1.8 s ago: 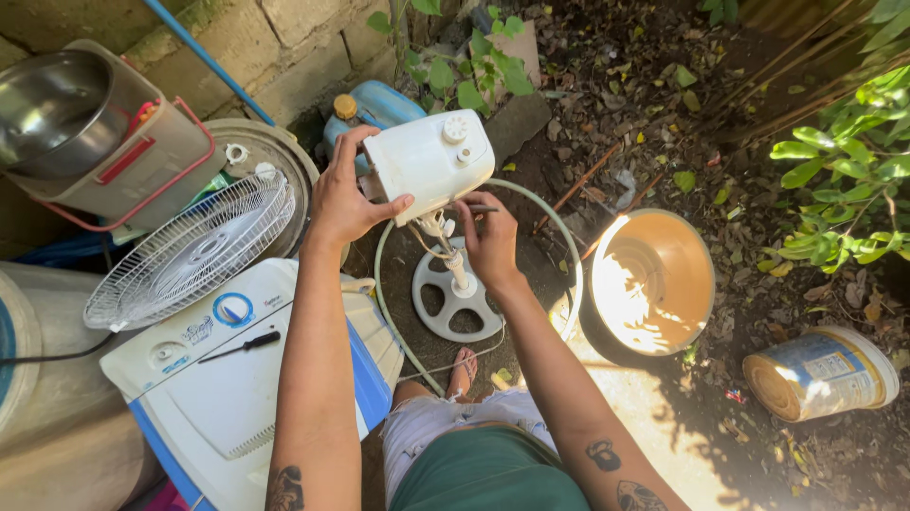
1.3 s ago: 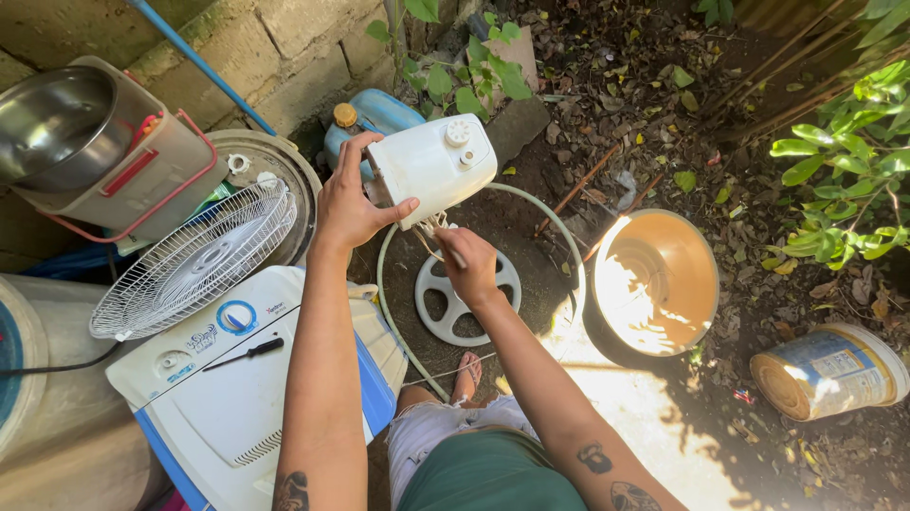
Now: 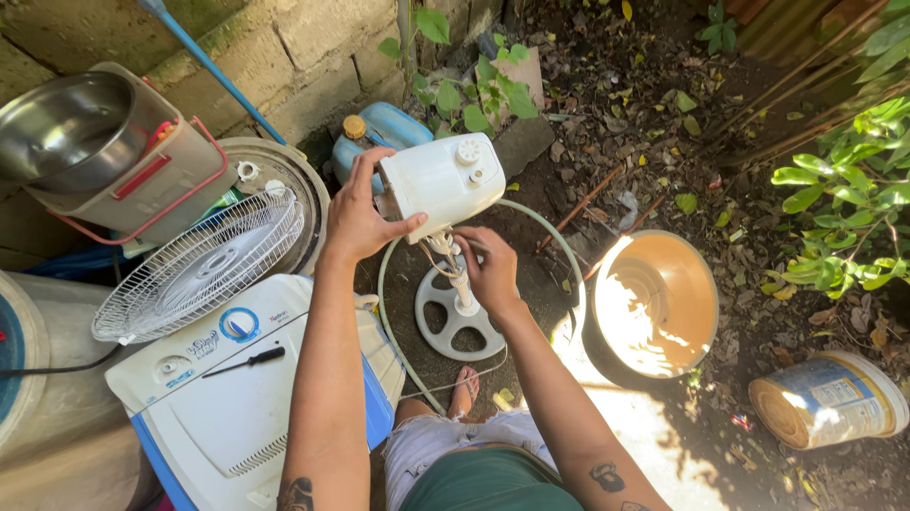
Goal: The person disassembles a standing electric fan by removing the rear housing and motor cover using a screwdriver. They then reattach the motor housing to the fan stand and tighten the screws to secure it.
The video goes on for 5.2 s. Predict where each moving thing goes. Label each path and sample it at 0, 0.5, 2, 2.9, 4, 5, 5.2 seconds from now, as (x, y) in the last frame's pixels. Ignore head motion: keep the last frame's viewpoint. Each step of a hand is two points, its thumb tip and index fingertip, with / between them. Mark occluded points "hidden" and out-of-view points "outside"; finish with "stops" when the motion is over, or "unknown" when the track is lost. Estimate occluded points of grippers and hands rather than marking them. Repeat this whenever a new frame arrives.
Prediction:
white standing fan with bare motor housing: (442, 183) (446, 183) (432, 176) (427, 177) (434, 175) (479, 213) (489, 220)
small slim cleaning brush: (465, 241) (464, 243) (486, 230) (480, 231) (508, 227) (542, 189) (541, 182)
left hand: (427, 219)/(389, 156) (430, 218)/(395, 154) (414, 214)/(377, 150) (408, 213)/(370, 151) (422, 212)/(380, 150) (431, 248)/(418, 223) (450, 263)/(437, 239)
right hand: (460, 237)/(459, 232) (455, 240)/(454, 231) (484, 225)/(478, 226) (477, 220)/(478, 224) (508, 221)/(503, 215) (543, 203)/(546, 177) (546, 199)/(543, 173)

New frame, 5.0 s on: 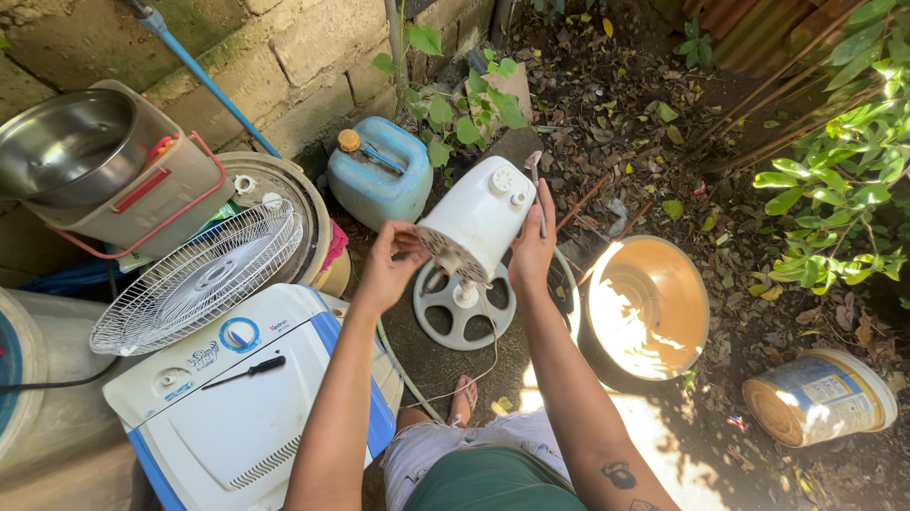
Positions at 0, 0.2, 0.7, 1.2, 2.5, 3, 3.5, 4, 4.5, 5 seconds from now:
white standing fan with bare motor housing: (478, 216) (487, 222) (481, 242) (486, 245) (498, 241) (489, 259) (496, 263) (485, 255) (474, 244) (484, 247)
small slim cleaning brush: (537, 192) (536, 185) (485, 181) (515, 221) (421, 253) (414, 208) (437, 223) (452, 205) (488, 194) (511, 223)
left hand: (432, 251)/(419, 227) (452, 265)/(438, 241) (493, 299)/(466, 301) (485, 304)/(460, 304) (487, 315)/(478, 300) (487, 316)/(483, 314) (486, 316)/(480, 313) (483, 311)/(444, 266) (494, 302)/(433, 213) (512, 290)/(477, 216)
right hand: (539, 204)/(540, 180) (541, 201)/(537, 176) (504, 184)/(486, 171) (517, 205)/(511, 213) (408, 256)/(438, 252) (402, 226)/(432, 223) (420, 219)/(451, 227) (432, 196)/(461, 208) (476, 188)/(483, 191) (516, 201)/(515, 214)

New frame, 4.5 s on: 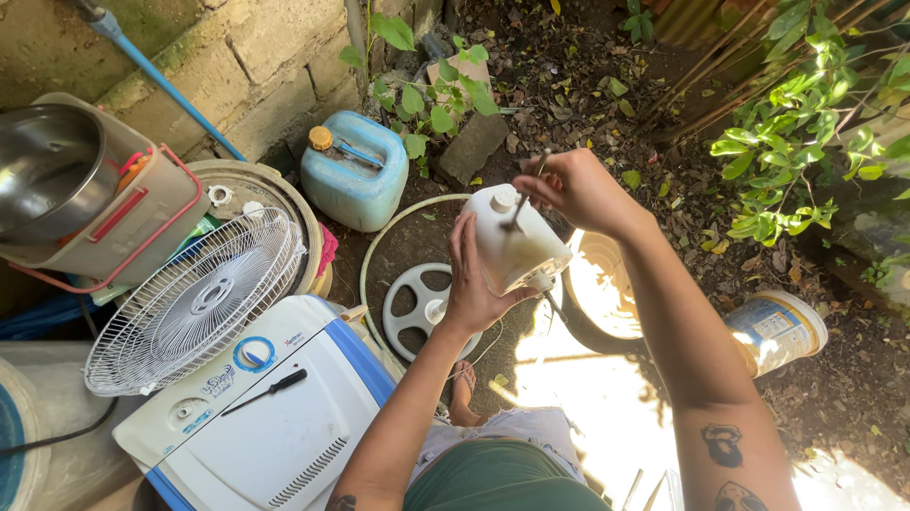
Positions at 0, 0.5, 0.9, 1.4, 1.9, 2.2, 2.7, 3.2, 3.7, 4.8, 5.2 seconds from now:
small slim cleaning brush: (526, 192) (541, 216) (546, 223) (573, 211) (569, 194) (574, 178) (544, 184) (525, 163) (538, 160) (525, 179) (503, 160)
left hand: (539, 293)/(469, 214) (550, 279)/(507, 212) (548, 274)/(510, 215) (548, 272)/(510, 215) (547, 273)/(510, 215) (545, 275)/(506, 217) (546, 279)/(506, 220) (548, 279)/(507, 224) stops
right hand: (517, 188)/(518, 189) (546, 195)/(542, 207) (555, 202)/(549, 216) (584, 189)/(572, 203) (575, 170)/(566, 187) (574, 160)/(565, 168) (536, 175)/(537, 179) (522, 147)/(521, 162) (532, 145)/(534, 162) (521, 171)/(522, 180) (495, 152)/(506, 156)

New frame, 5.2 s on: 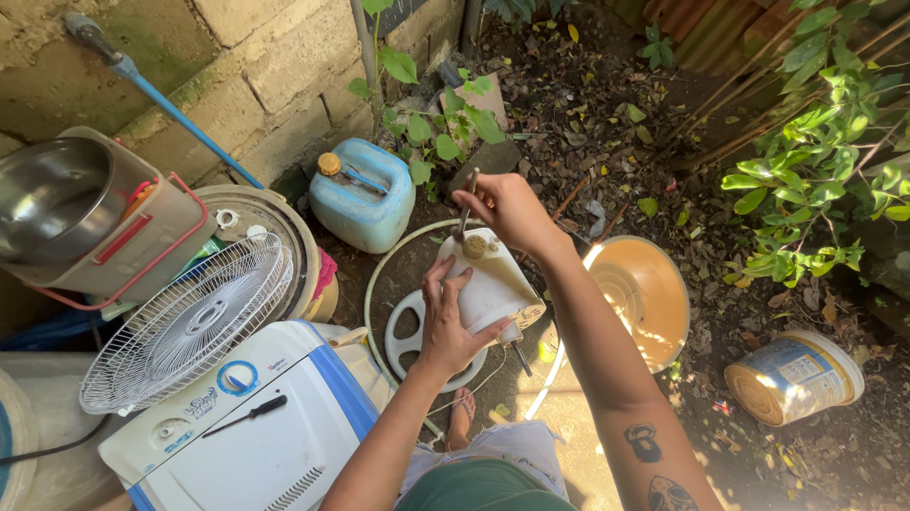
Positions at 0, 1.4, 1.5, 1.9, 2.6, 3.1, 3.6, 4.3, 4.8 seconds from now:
small slim cleaning brush: (466, 203) (496, 215) (496, 215) (502, 205) (510, 210) (484, 209) (514, 212) (520, 230) (537, 227)
left hand: (508, 321)/(469, 271) (509, 320)/(490, 283) stops
right hand: (457, 195)/(471, 199) (486, 203)/(492, 210) (486, 202)/(491, 208) (493, 194)/(499, 201) (496, 205)/(496, 210) (475, 203)/(476, 208) (507, 199)/(517, 209) (518, 223)/(513, 231) (535, 215)/(533, 223)

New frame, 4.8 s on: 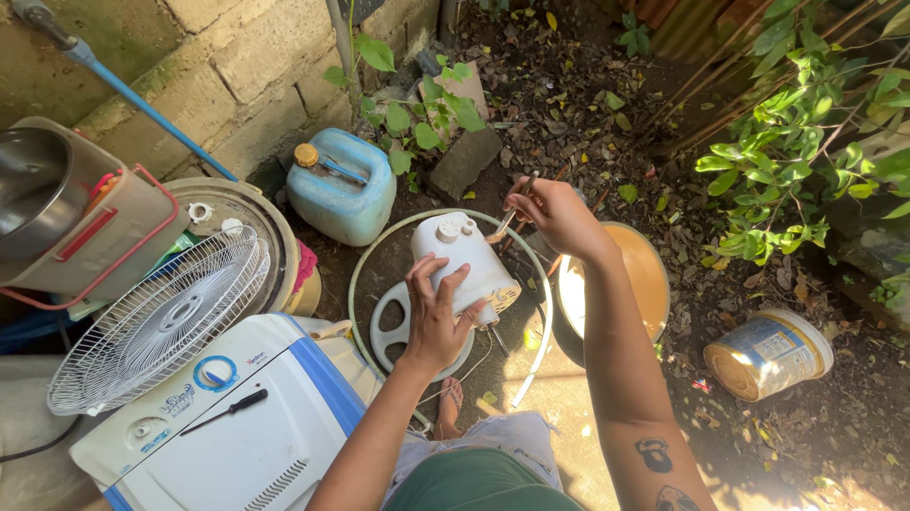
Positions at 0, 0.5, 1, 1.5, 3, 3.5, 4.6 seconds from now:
small slim cleaning brush: (513, 209) (545, 232) (477, 244) (530, 230) (513, 226) (535, 249) (537, 229)
right hand: (511, 196)/(509, 205) (543, 220)/(534, 233) (477, 235)/(473, 244) (535, 211)/(524, 229) (519, 207)/(510, 226) (552, 232)/(540, 248) (546, 213)/(533, 229)

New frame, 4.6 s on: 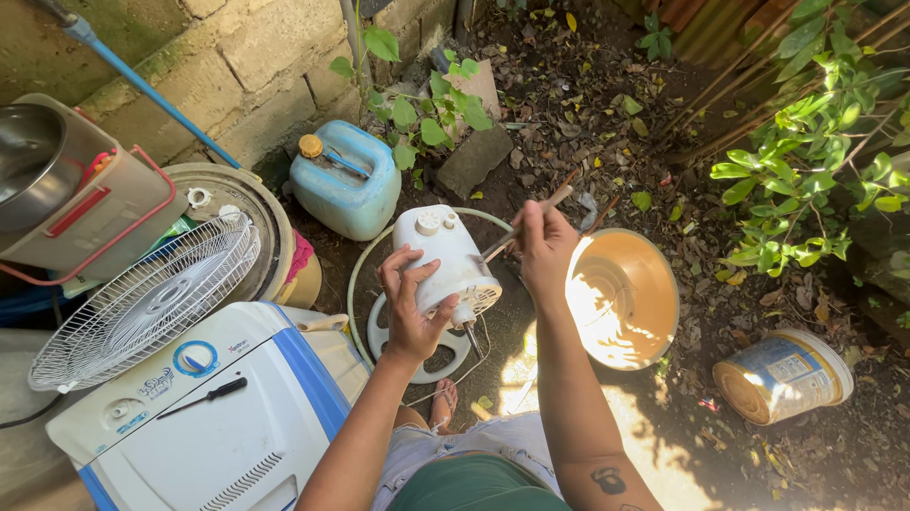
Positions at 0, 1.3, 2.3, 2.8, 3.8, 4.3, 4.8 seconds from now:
white standing fan with bare motor housing: (445, 261) (446, 260) (440, 269) (437, 273) (436, 274) stops
small slim cleaning brush: (523, 224) (528, 216) (485, 347) (468, 366) (449, 365) (449, 369) (492, 347)
left hand: (458, 298)/(435, 266) (460, 295)/(438, 255) (439, 282)/(466, 267) stops
right hand: (532, 207)/(519, 225) (530, 193)/(523, 209) (489, 346)/(484, 340) (452, 354)/(451, 351) (440, 361)/(442, 353) (445, 360)/(445, 352) (483, 348)/(482, 337)

